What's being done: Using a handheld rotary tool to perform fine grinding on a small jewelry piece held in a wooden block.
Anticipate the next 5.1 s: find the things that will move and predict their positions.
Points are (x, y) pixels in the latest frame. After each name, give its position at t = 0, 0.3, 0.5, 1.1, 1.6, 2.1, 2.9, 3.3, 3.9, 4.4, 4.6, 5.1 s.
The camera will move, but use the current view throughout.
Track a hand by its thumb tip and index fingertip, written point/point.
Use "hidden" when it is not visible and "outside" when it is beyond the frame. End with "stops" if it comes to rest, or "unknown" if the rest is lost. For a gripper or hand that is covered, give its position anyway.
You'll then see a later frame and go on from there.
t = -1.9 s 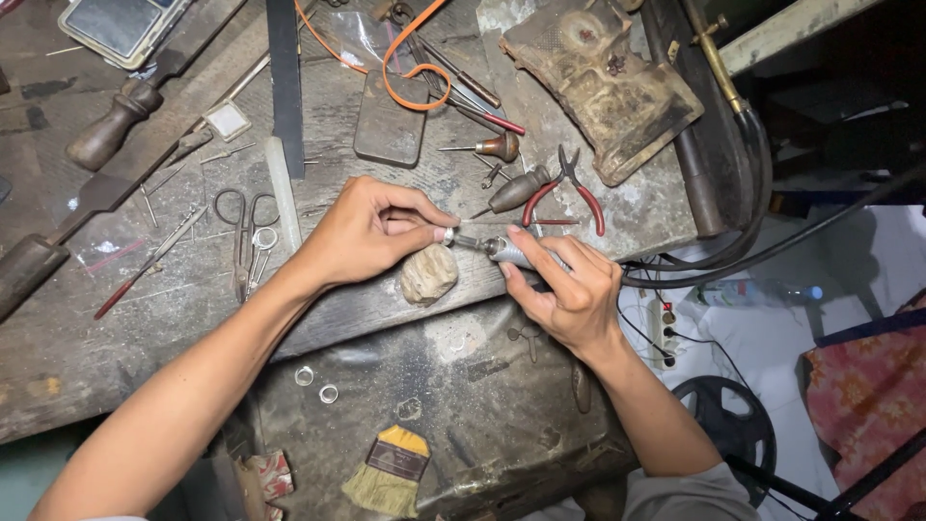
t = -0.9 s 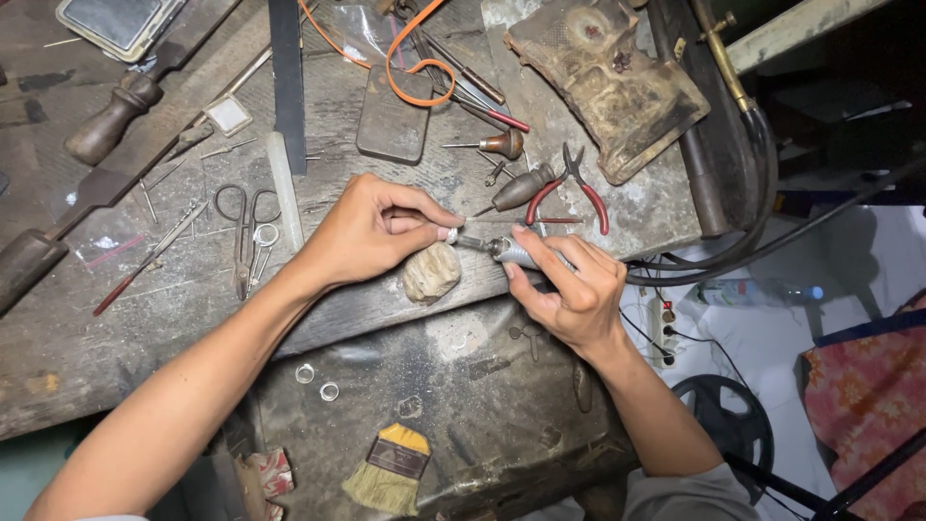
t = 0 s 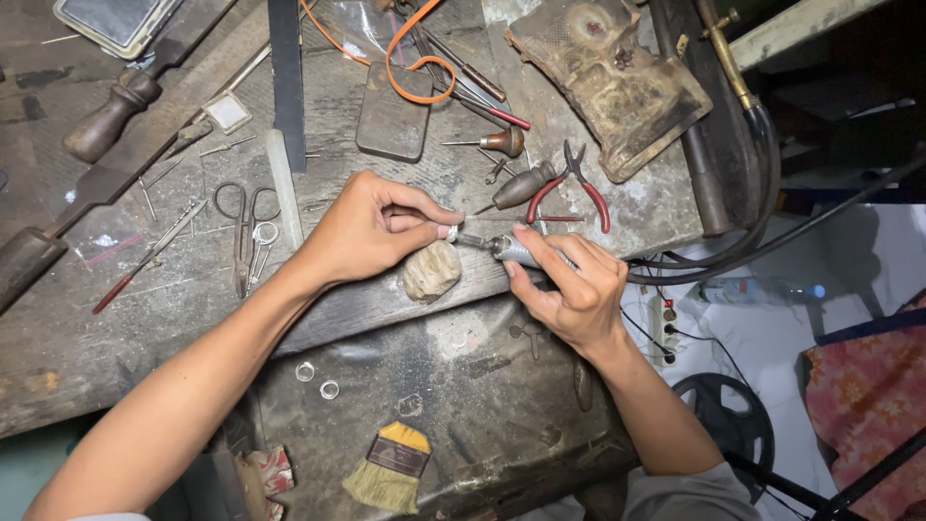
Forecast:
small silver ring: (453, 233) (452, 233) (453, 233) (453, 231) (453, 221) (449, 210) (452, 214) stops
left hand: (442, 237)/(454, 219) (439, 238)/(450, 220) (440, 238)/(452, 220) (443, 236)/(454, 219) (448, 233)/(452, 208) (451, 236)/(455, 199) stops
right hand: (510, 256)/(517, 231) (509, 258)/(516, 232) (509, 254)/(516, 229) (509, 257)/(515, 231) (514, 251)/(521, 224) (514, 246)/(522, 216) (514, 242)/(521, 212) (514, 244)/(518, 216) stops

